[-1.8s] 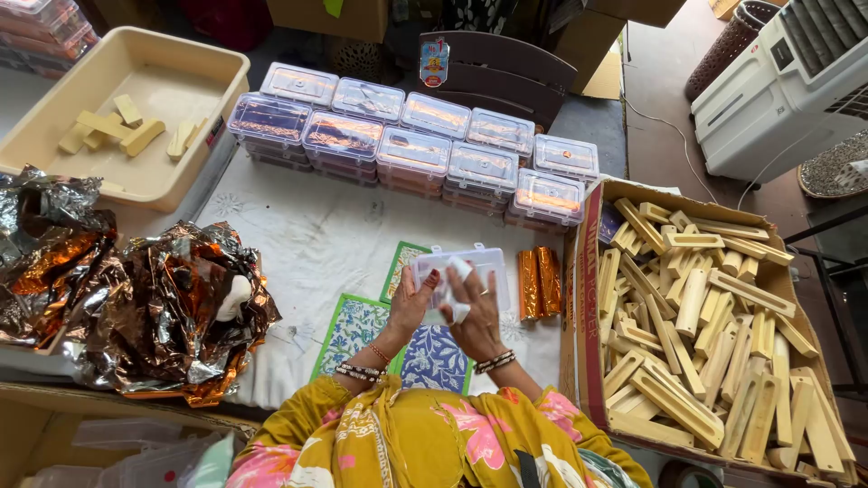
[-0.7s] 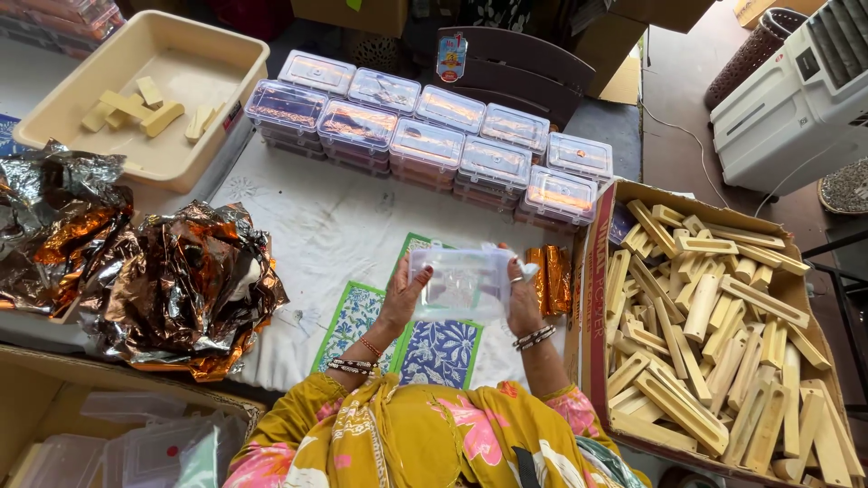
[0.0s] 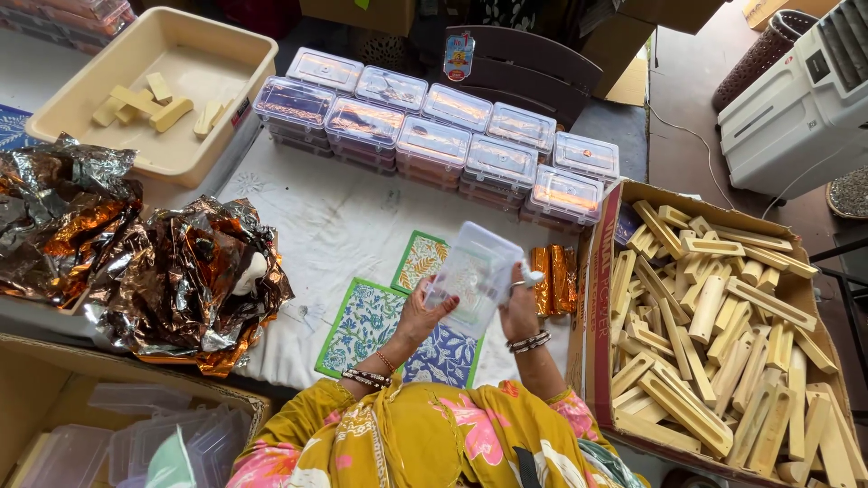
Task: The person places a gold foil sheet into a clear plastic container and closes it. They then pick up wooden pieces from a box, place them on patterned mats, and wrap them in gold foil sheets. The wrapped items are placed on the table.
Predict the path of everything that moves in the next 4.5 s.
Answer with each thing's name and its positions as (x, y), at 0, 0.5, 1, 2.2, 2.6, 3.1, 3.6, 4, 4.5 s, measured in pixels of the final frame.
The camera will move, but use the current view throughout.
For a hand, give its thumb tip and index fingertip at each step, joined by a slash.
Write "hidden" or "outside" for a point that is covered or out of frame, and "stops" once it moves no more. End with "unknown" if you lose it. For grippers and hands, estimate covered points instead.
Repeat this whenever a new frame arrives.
clear plastic container with hinged lid: (473, 278) (462, 302) (469, 272) (448, 271) (441, 276) (463, 286) (454, 287) (451, 290) (460, 290)
small white cloth: (526, 277) (514, 288) (471, 284) hidden hidden (527, 343) stops
left hand: (458, 301)/(443, 279) (427, 276)/(415, 250) (446, 276)/(438, 264) (416, 268)/(409, 256) (399, 274)/(393, 243) (438, 304)/(418, 255) (413, 298)/(417, 264) (402, 295)/(404, 287) (383, 312)/(388, 306)
right hand: (520, 267)/(500, 257) (504, 294)/(494, 281) (450, 300)/(472, 261) (481, 318)/(503, 279) (472, 314)/(477, 289) (516, 293)/(502, 287) (498, 297)/(484, 296) (494, 282)/(487, 282) (545, 291)/(555, 285)

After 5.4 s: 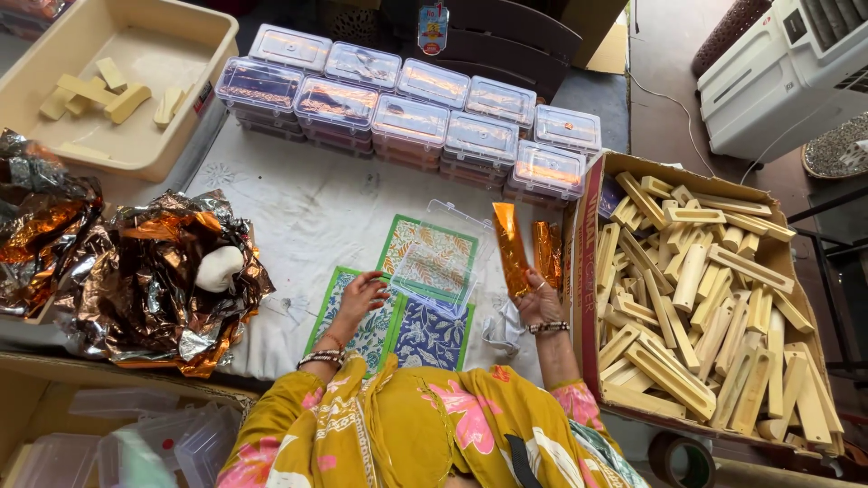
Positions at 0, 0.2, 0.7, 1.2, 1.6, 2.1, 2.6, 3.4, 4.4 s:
gold foil-wrapped piece: (511, 251) (475, 269) (455, 264) (453, 262) (457, 260) (446, 271) (438, 277) (426, 284) (426, 293)
left hand: (379, 283)/(382, 274) (419, 271)/(417, 246) (431, 254)/(431, 227) (425, 259)/(428, 234) (433, 262)/(429, 241) (423, 255)/(420, 257) (408, 268)/(400, 251) (396, 289)/(391, 272) (384, 290)/(384, 280)
right hand: (532, 272)/(531, 265) (504, 286)/(491, 271) (490, 270)/(477, 260) (509, 259)/(483, 257) (486, 280)/(487, 253) (487, 272)/(477, 265) (474, 284)/(472, 273) (457, 285)/(463, 285) (482, 276)/(483, 273)

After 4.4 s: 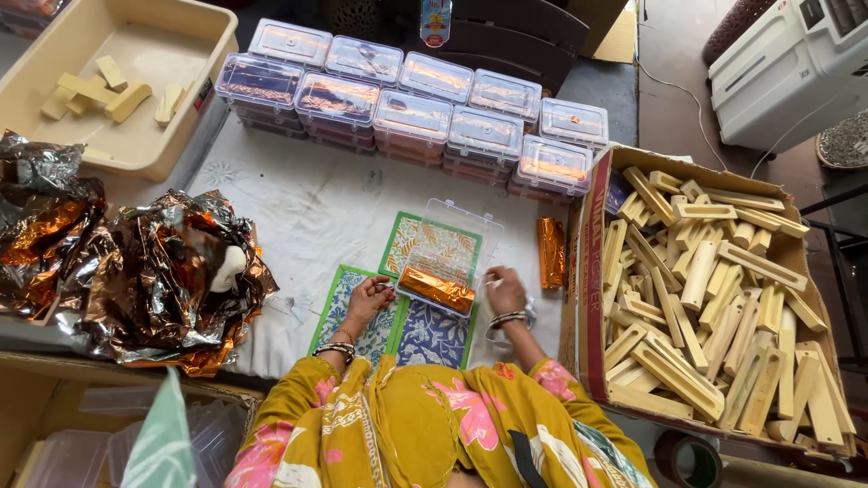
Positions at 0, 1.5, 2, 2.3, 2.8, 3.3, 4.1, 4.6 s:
gold foil-wrapped piece: (551, 252) (457, 288) (454, 279) (446, 275) (447, 275) (442, 277) (449, 272) (441, 270)
left hand: (391, 289)/(390, 279) (435, 279)/(448, 243) (430, 284)/(433, 261) (425, 276)/(420, 245) (424, 269)/(420, 249) (422, 264)/(419, 257) (392, 271)/(392, 271) (373, 284)/(375, 278)
right hand: (489, 275)/(490, 271) (496, 292)/(468, 278) (497, 275)/(472, 274) (509, 270)/(471, 271) (483, 289)/(479, 266) (480, 288)/(478, 270) (481, 278)/(483, 280) (473, 267)/(474, 278)

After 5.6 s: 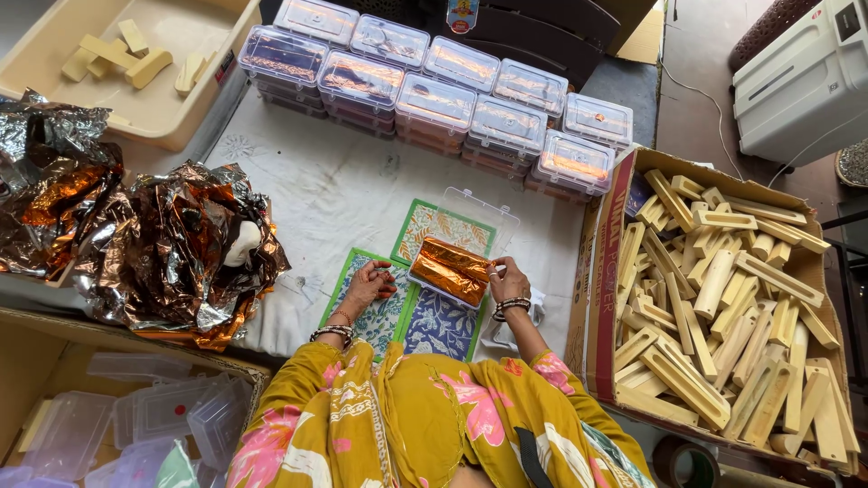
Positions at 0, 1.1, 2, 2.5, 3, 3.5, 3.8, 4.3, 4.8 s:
clear plastic container with hinged lid: (452, 270) (452, 270) (448, 268) (442, 267) (447, 268) (443, 270) (439, 269) (431, 269) (428, 267)
gold foil-wrapped piece: (446, 281) (446, 281) (446, 281) (446, 281) (446, 281) (440, 279) (437, 278) (427, 279) hidden
gold foil-wrapped piece: (456, 262) (453, 258) (450, 260) (450, 260) (450, 260) (447, 261) (443, 260) (435, 260) (433, 259)
right hand: (489, 267)/(498, 265) (434, 292)/(444, 259) (481, 253)/(482, 246) (453, 292)/(461, 261) (460, 284)/(488, 256) (472, 287)/(483, 275) (470, 284)/(480, 272) (460, 286)/(475, 264) (457, 287)/(471, 274)

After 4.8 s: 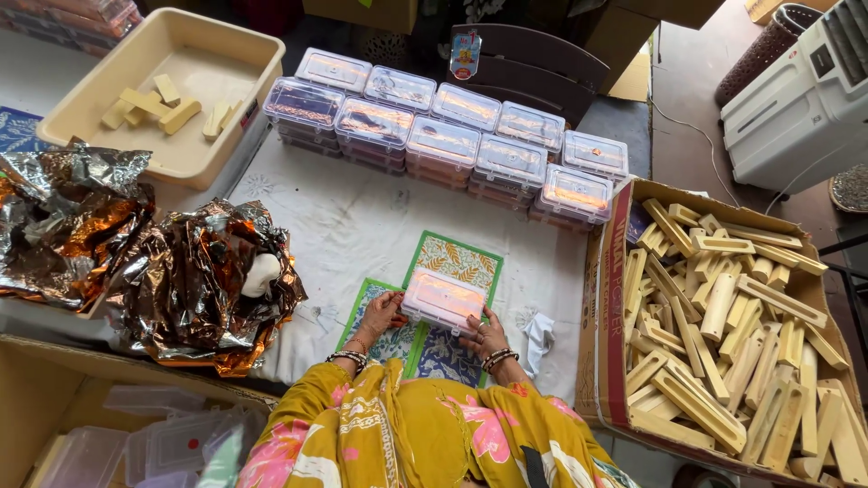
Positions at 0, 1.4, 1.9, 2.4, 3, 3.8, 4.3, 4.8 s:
clear plastic container with hinged lid: (443, 300) (343, 75) (335, 64) (352, 56) (333, 55) stops
gold foil-wrapped piece: (446, 291) (344, 72) (336, 60) (353, 51) (335, 51) stops
left hand: (402, 294)/(407, 297) (319, 76)/(309, 81) (304, 56)/(302, 63) (331, 58)/(311, 49) (438, 255)/(440, 226) (446, 305)/(449, 280) (442, 308)/(441, 283) (437, 304)/(434, 280)
right hand: (471, 318)/(483, 306) (447, 299)/(457, 263) (447, 298)/(460, 261) (445, 298)/(460, 262) (440, 289)/(453, 255) (599, 314)/(600, 304) (770, 359)/(820, 373) (662, 310)/(685, 293)

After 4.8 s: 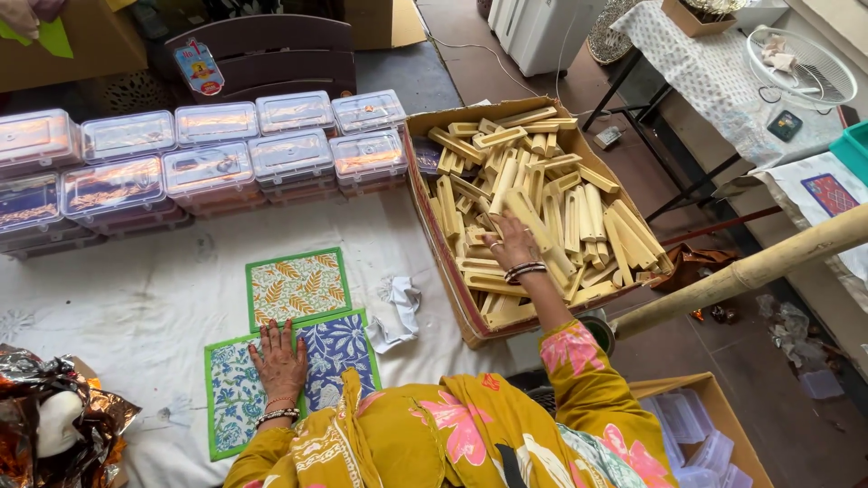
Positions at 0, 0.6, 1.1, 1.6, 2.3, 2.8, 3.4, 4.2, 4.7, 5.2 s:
small white cloth: (395, 313) (395, 313) (395, 313) (395, 313) (395, 313) (395, 313) (383, 334) (287, 326) (342, 323) (357, 327)
grooved wooden piece: (528, 220) (519, 217) (553, 209) (533, 233) (548, 216) (336, 308) (286, 287) stops
grooved wooden piece: hidden hidden hidden hidden (538, 225) (356, 322) (315, 313) (315, 313) (307, 313) (314, 316)
left hand: (302, 338)/(287, 317) (303, 339)/(289, 318) (303, 340)/(290, 320) (303, 340)/(289, 319) (303, 339)/(289, 319) (297, 353)/(268, 317) (268, 352)/(251, 324) (290, 337)/(299, 330) (287, 332)/(289, 310) (286, 334)/(283, 318)
right hand: (489, 238)/(500, 214) (524, 248)/(540, 231) (589, 212)/(591, 215) (540, 259)/(558, 251) (550, 242)/(566, 232) (349, 316)/(350, 301) (368, 324)/(388, 300) (282, 333)/(281, 317) (345, 320)/(340, 299) (343, 353)/(354, 323)

